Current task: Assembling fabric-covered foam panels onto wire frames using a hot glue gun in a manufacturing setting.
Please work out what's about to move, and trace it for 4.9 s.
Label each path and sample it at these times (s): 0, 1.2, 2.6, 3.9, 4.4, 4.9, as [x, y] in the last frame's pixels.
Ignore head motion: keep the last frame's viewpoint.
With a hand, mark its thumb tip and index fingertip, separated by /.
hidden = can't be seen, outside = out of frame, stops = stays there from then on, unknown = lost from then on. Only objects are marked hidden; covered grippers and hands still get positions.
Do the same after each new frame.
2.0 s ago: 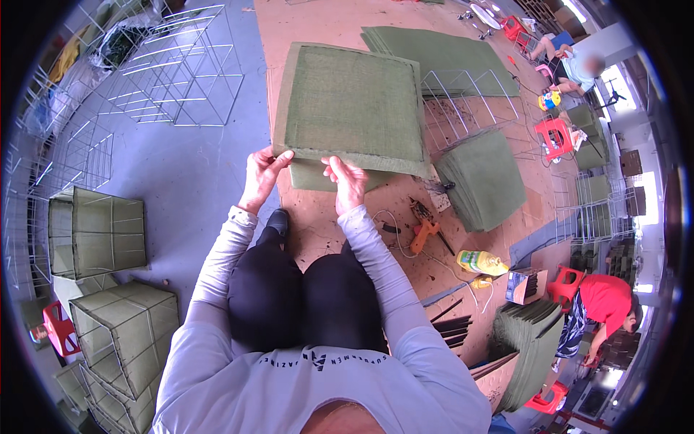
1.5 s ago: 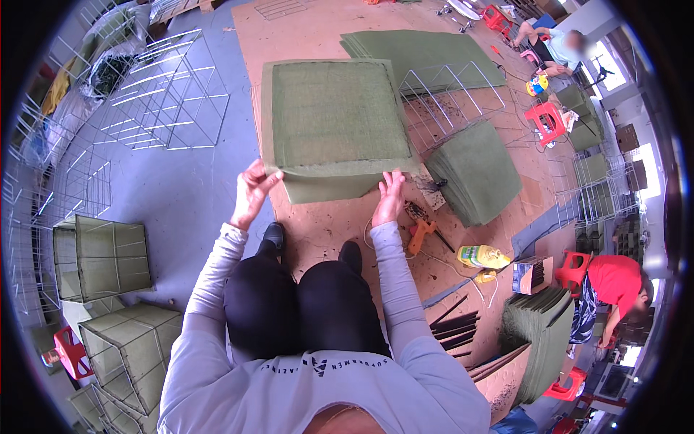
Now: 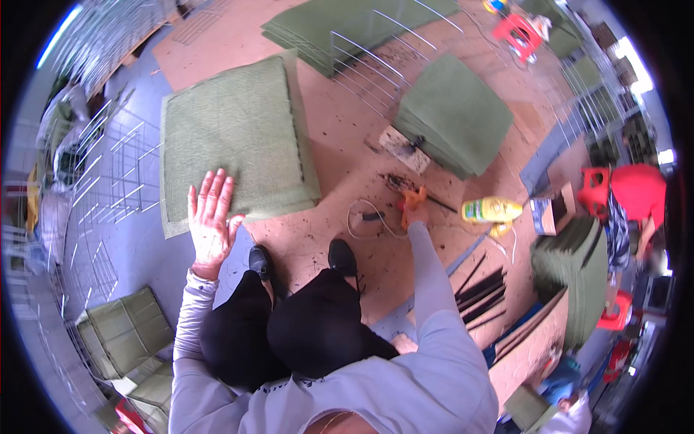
green fabric-covered wire frame box: [234, 143] [228, 152] [230, 182] [221, 196] stops
orange hot glue gun: [411, 196] [354, 84] [415, 185] [245, 265] stops
left hand: [246, 210]/[228, 175] [262, 208]/[259, 176] [204, 232]/[204, 220] [195, 217]/[198, 212] stops
right hand: [406, 203]/[419, 200] [366, 113]/[371, 95] [397, 204]/[414, 167] [270, 258]/[264, 246] stops

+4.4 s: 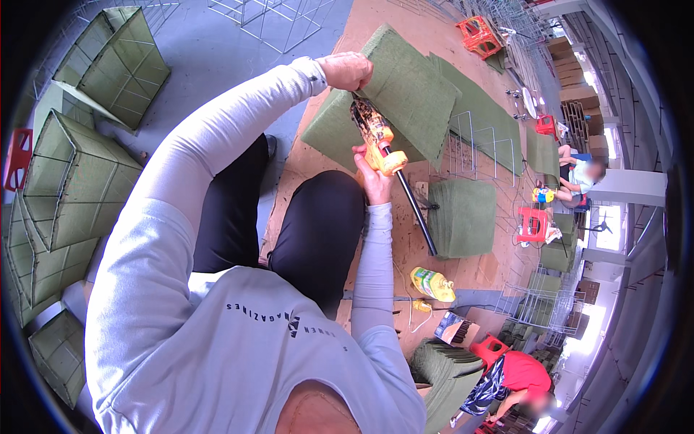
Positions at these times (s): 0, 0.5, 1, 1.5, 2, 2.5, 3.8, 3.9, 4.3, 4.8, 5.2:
orange hot glue gun: [377, 141] [377, 141] [379, 141] [381, 147] [385, 150] [391, 156] [395, 161] [395, 160] [399, 164] [403, 169] [405, 173]
left hand: [353, 84]/[358, 85] [354, 84]/[358, 85] [354, 85]/[359, 86] [355, 85]/[357, 85] [353, 85]/[356, 84] [354, 85]/[357, 84] [368, 94]/[370, 91] [367, 95]/[369, 92] [366, 92]/[368, 90] [373, 99]/[374, 95] [380, 102]/[381, 98]
right hand: [358, 157]/[361, 149] [358, 156]/[361, 150] [358, 155]/[361, 150] [360, 158]/[363, 154] [364, 161]/[368, 157] [369, 165]/[373, 162] [375, 170]/[379, 165] [374, 168]/[378, 164] [377, 172]/[381, 167] [381, 175]/[385, 171] [382, 178]/[388, 174]

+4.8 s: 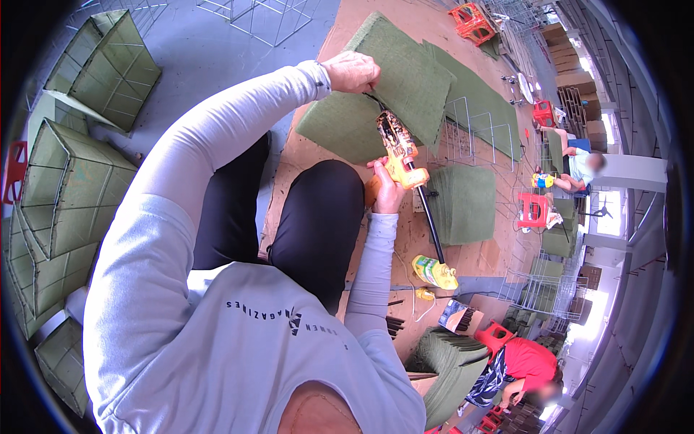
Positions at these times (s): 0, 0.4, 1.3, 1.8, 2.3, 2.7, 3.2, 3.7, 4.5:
orange hot glue gun: [400, 156] [403, 161] [409, 167] [410, 169] [411, 171] [415, 176] [417, 180] [420, 184] [425, 190]
left hand: [367, 87]/[368, 83] [374, 90]/[375, 85] [380, 92]/[380, 88] [379, 93]/[381, 89] [383, 97]/[384, 92] [390, 101]/[390, 96] [395, 104]/[395, 99] [396, 105]/[398, 101] [397, 107]/[399, 104]
right hand: [378, 163]/[382, 159] [380, 167]/[386, 162] [388, 171]/[392, 168] [389, 172]/[393, 168] [391, 175]/[396, 171] [395, 178]/[399, 175] [397, 182]/[404, 178] [401, 184]/[410, 179] [407, 188]/[415, 185]

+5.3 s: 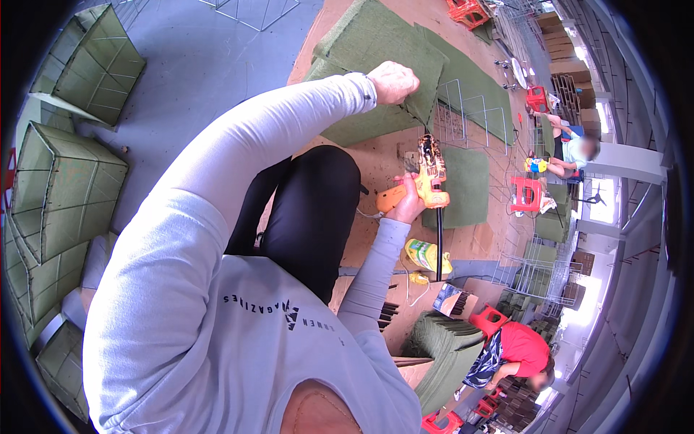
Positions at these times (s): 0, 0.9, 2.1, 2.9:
orange hot glue gun: [427, 179] [418, 173] [408, 162] [405, 156]
right hand: [407, 176]/[417, 173] [398, 170]/[406, 168] [385, 162]/[392, 159] [380, 158]/[389, 152]

